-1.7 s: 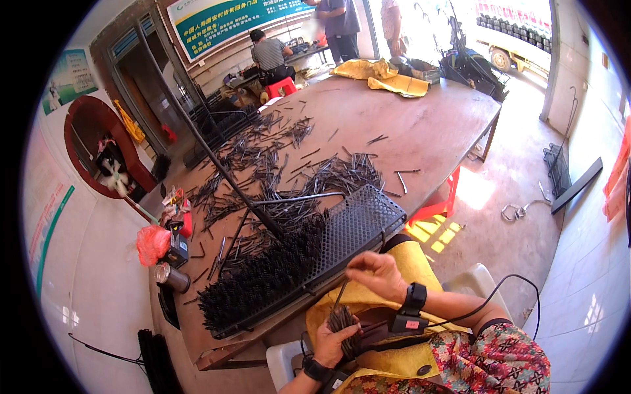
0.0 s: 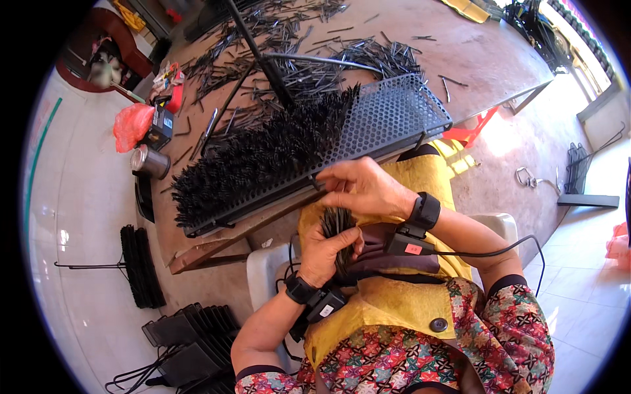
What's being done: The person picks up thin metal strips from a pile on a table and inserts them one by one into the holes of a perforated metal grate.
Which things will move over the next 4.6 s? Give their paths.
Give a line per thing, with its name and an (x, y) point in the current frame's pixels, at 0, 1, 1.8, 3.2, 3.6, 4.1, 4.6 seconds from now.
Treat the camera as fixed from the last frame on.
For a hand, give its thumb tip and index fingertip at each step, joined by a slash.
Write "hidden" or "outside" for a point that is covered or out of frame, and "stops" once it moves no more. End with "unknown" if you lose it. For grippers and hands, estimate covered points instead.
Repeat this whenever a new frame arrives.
bundle of thin metal strips: (339, 231) (345, 244) (350, 230) (329, 218) (328, 219) (326, 225) (338, 231)
thin metal strip: hidden hidden hidden (350, 213) (348, 206) (363, 208) (359, 239)
left hand: (355, 230)/(355, 231) (367, 246)/(362, 248) (367, 239)/(365, 233) (351, 219)/(349, 217) (349, 219)/(346, 223) (337, 217)/(340, 216) (354, 227)/(356, 223)
right hand: (327, 204)/(321, 182) (349, 234)/(350, 224) (378, 184)/(377, 182) (369, 211)/(366, 217) (368, 207)/(365, 213) (391, 195)/(389, 201) (369, 205)/(369, 207)

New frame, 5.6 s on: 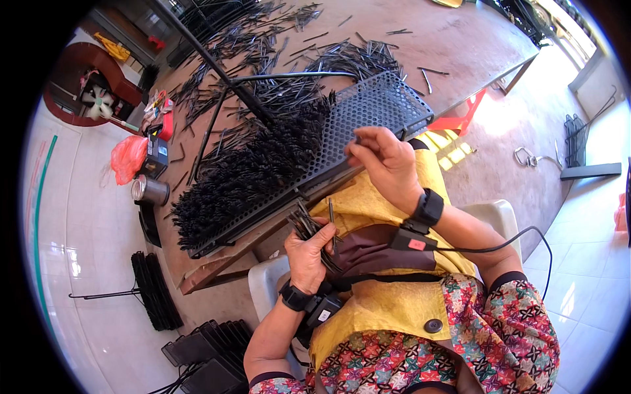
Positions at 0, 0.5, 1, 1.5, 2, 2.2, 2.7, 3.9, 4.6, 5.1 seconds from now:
bundle of thin metal strips: (312, 234) (308, 232) (309, 231) (319, 227) (311, 231) (310, 233) (348, 253) (343, 281) (341, 230) (346, 232)
left hand: (331, 226)/(325, 221) (331, 225)/(325, 221) (332, 225)/(326, 221) (343, 231)/(337, 227) (335, 227)/(329, 223) (336, 228)/(329, 224) (368, 260)/(367, 249) (356, 263)/(374, 246) (350, 233)/(361, 222) (354, 232)/(365, 229)
right hand: (355, 149)/(355, 136) (314, 149)/(306, 134) (322, 176)/(310, 160) (329, 181)/(332, 170) (314, 159)/(311, 150) (314, 175)/(310, 157) (345, 232)/(340, 229) (363, 268)/(359, 249) (339, 253)/(342, 257) (345, 260)/(350, 252)

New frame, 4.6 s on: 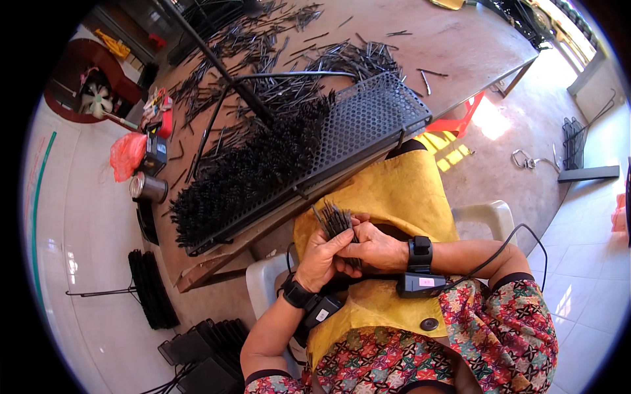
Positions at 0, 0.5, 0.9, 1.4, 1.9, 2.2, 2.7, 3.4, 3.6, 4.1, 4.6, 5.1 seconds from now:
bundle of thin metal strips: (338, 229) (343, 231) (331, 231) (331, 234) (317, 228) (316, 229) (314, 228) (312, 230) (315, 230) (313, 230) (317, 227) (311, 233)
thin metal strip: hidden hidden hidden (349, 236) (323, 140) hidden hidden hidden hidden hidden hidden hidden
thin metal strip: hidden hidden hidden hidden hidden hidden hidden (321, 211) (326, 211) (331, 211) (335, 208) (325, 190)
left hand: (347, 232)/(358, 221) (351, 231)/(361, 228) (338, 226)/(348, 221) (341, 228)/(346, 224) (331, 225)/(331, 215) (331, 225)/(329, 217) (328, 225)/(328, 214) (329, 227)/(325, 215) (330, 226)/(328, 216) (333, 228)/(326, 221) (332, 225)/(331, 218) (319, 222)/(320, 221)
right hand: (336, 251)/(339, 255) (342, 258)/(347, 251) (352, 243)/(358, 241) (355, 210)/(355, 207) (332, 130)/(334, 120) (315, 151)/(314, 136) (337, 156)/(340, 146) (324, 194)/(320, 180) (330, 203)/(330, 200) (331, 196)/(333, 188) (342, 200)/(340, 192) (336, 155)/(334, 146)

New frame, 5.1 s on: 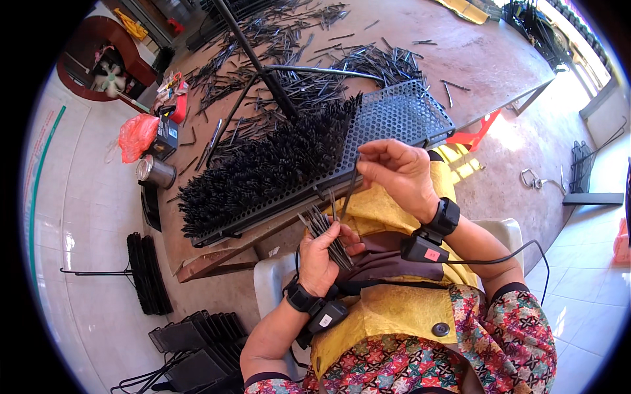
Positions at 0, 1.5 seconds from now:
bundle of thin metal strips: (326, 234) (369, 189)
left hand: (336, 224)/(337, 223) (378, 184)/(384, 179)
right hand: (363, 159)/(362, 149) (398, 123)/(395, 117)

